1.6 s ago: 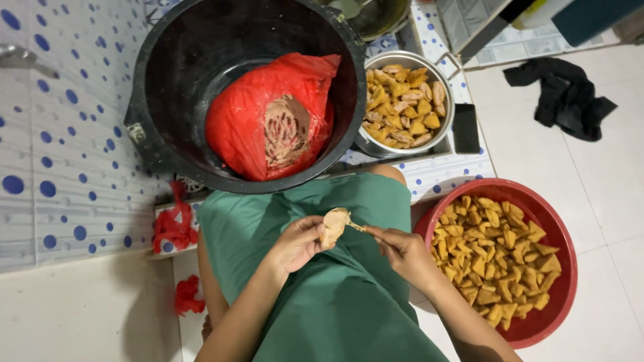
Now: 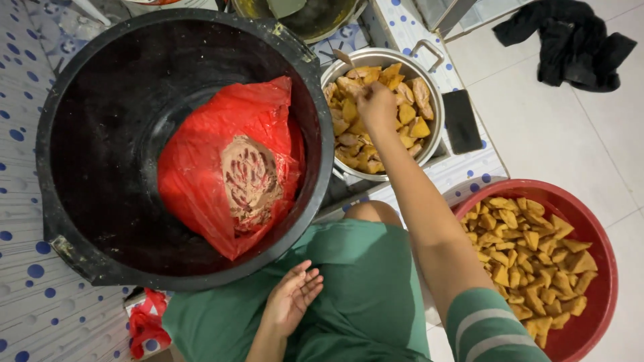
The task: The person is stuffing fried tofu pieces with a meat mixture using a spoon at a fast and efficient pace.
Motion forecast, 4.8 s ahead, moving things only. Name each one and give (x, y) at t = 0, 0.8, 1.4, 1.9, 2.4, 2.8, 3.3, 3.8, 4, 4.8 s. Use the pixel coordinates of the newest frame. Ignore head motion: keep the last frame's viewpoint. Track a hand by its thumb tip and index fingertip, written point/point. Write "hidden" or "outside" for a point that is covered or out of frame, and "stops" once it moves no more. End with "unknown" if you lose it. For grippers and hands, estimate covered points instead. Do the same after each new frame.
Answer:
gold metal spoon: (354, 70) (518, 183) (528, 268) (506, 262) (550, 279) (409, 321) (369, 311) (355, 313) (353, 320) (331, 302)
fried tofu piece: hidden hidden hidden hidden (517, 289) (389, 319) (358, 341) (352, 339) (350, 345) (337, 334)
left hand: (303, 273)/(308, 264) outside unknown
right hand: (361, 93)/(364, 96) (490, 200)/(493, 195) (502, 280)/(511, 278) (495, 273)/(499, 275) (513, 290)/(533, 301) (399, 343)/(401, 323) (356, 352)/(361, 332) (354, 345)/(350, 334) (355, 345)/(348, 336) (340, 326)/(337, 321)

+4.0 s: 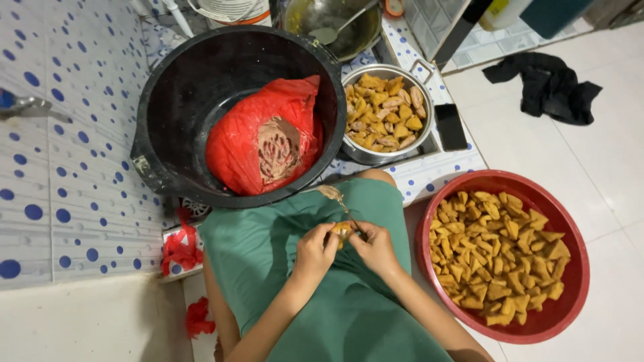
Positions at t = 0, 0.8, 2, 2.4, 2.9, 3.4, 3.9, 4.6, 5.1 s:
gold metal spoon: (346, 211) (331, 198) (293, 133) (295, 140) (293, 145) (303, 156) (316, 196) (331, 209) (357, 190)
fried tofu piece: (342, 232) (333, 228) (298, 200) (300, 200) (299, 198) (281, 191) (300, 197) (308, 200) (293, 190)
left hand: (336, 233)/(337, 226) (329, 227)/(329, 222) (298, 207)/(297, 207) (300, 207)/(298, 205) (298, 204)/(298, 201) (279, 190)/(279, 188) (292, 195)/(294, 197) (294, 204)/(301, 201) (284, 194)/(283, 193)
right hand: (346, 231)/(342, 224) (336, 215)/(334, 216) (302, 132)/(294, 127) (310, 143)/(310, 146) (304, 139)/(298, 148) (319, 160)/(312, 154) (330, 217)/(324, 200) (356, 226)/(338, 213) (370, 212)/(362, 194)

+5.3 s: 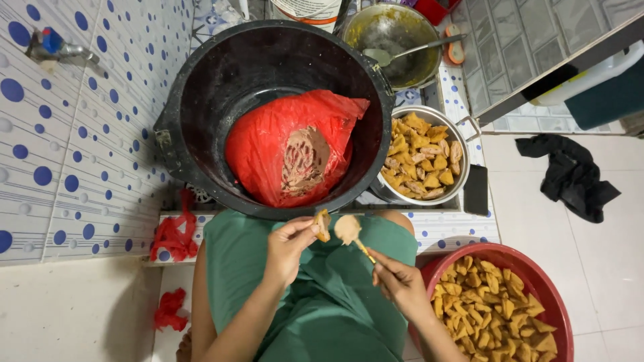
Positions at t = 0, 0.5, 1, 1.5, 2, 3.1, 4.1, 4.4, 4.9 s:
gold metal spoon: (362, 248) (355, 260) (354, 242) (352, 252) (365, 264) (371, 280) (377, 258) (376, 243) (420, 160)
fried tofu piece: (322, 225) (327, 241) (332, 236) (336, 240) (343, 251) (330, 248) (350, 285) (358, 273) (409, 174)
left hand: (316, 229)/(315, 222) (316, 237)/(317, 234) (321, 234)/(318, 237) (323, 240)/(326, 239) (325, 246)/(332, 244) (326, 247)/(329, 237) (345, 271)/(356, 275) (346, 261)/(356, 266) (343, 218)/(351, 227)
right hand: (378, 267)/(368, 250) (378, 277)/(377, 282) (363, 266)/(359, 248) (365, 275)/(360, 259) (385, 286)/(374, 271) (399, 291)/(379, 280) (379, 289)/(371, 264) (382, 275)/(373, 254) (420, 178)/(420, 169)

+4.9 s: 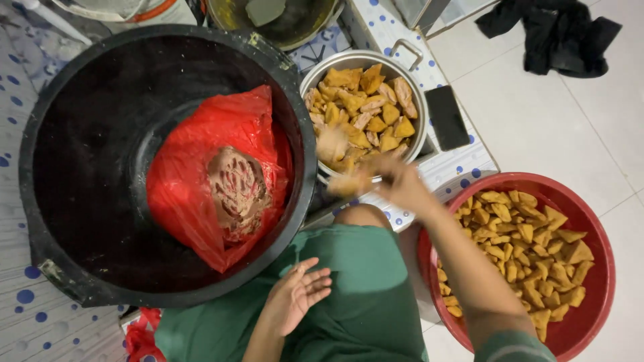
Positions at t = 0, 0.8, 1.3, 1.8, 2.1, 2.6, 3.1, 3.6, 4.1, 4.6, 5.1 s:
gold metal spoon: (354, 161) (430, 113) (513, 253) (474, 223) (492, 233) (420, 276) (398, 299) (367, 301) (348, 297) (297, 284) (260, 257)
fried tofu piece: hidden hidden hidden hidden (474, 240) (401, 312) (377, 330) (353, 341) (341, 327) (304, 312) (274, 291)
left hand: (301, 265)/(318, 261) (298, 266)/(305, 259) (286, 267)/(289, 258) (286, 284)/(291, 276) (298, 289)/(300, 277) (400, 328)/(390, 296) (374, 340)/(369, 308) (350, 344)/(348, 325) (337, 332)/(336, 330) (298, 307)/(298, 298) (273, 293)/(269, 288)
right hand: (364, 184)/(359, 173) (406, 139)/(420, 121) (491, 269)/(498, 261) (469, 248)/(477, 228) (479, 247)/(482, 242) (406, 310)/(407, 297) (377, 330)/(379, 321) (358, 340)/(356, 332) (341, 328)/(342, 315) (301, 309)/(303, 307) (267, 289)/(269, 273)

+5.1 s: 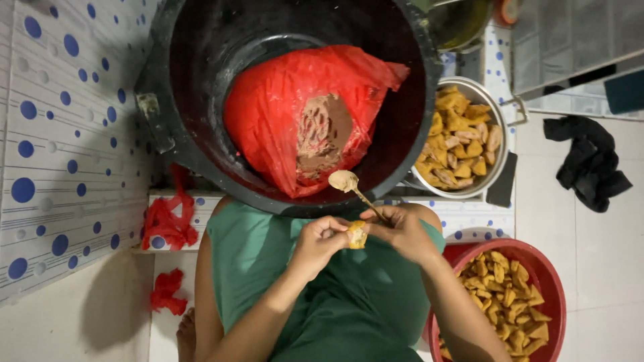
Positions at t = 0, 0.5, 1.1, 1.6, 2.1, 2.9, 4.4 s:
gold metal spoon: (364, 199) (341, 133) (329, 132) (341, 142) (340, 135) (340, 150) (425, 280)
fried tofu piece: (356, 234) (342, 220) (341, 220) (337, 216) (336, 219) (335, 217) (361, 254)
left hand: (350, 236)/(346, 230) (342, 227)/(339, 220) (338, 226)/(336, 220) (332, 222)/(330, 215) (333, 225)/(330, 218) (329, 221)/(326, 215) (350, 257)/(345, 256)
right hand: (360, 228)/(361, 217) (356, 140)/(357, 141) (343, 143)/(347, 146) (358, 145)/(351, 145) (351, 141)/(353, 142) (353, 149)/(347, 151) (433, 310)/(433, 291)

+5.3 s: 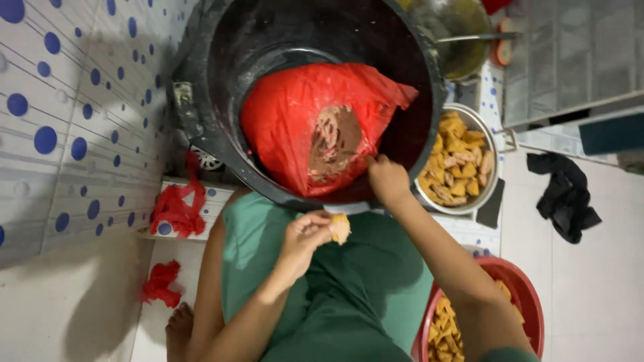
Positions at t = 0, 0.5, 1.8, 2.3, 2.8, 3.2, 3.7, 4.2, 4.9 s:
gold metal spoon: (362, 156) (344, 140) (386, 256) (411, 293) (414, 297) (431, 289) (417, 302) (425, 300) (437, 302)
fried tofu piece: (339, 228) (333, 222) (361, 240) (353, 235) (383, 277) (378, 299) (382, 287) (381, 281) (386, 299)
left hand: (334, 227)/(330, 221) (331, 222)/(326, 217) (348, 237)/(346, 241) (343, 238)/(345, 232) (371, 276)/(367, 269) (373, 291)/(371, 283) (374, 288)/(370, 280) (373, 279)/(372, 272) (382, 293)/(385, 286)
right hand: (377, 169)/(369, 161) (356, 141)/(356, 140) (407, 284)/(403, 269) (431, 320)/(428, 307) (436, 325)/(425, 305) (447, 324)/(440, 304) (435, 331)/(431, 311) (441, 331)/(443, 315) (425, 328)/(432, 302)

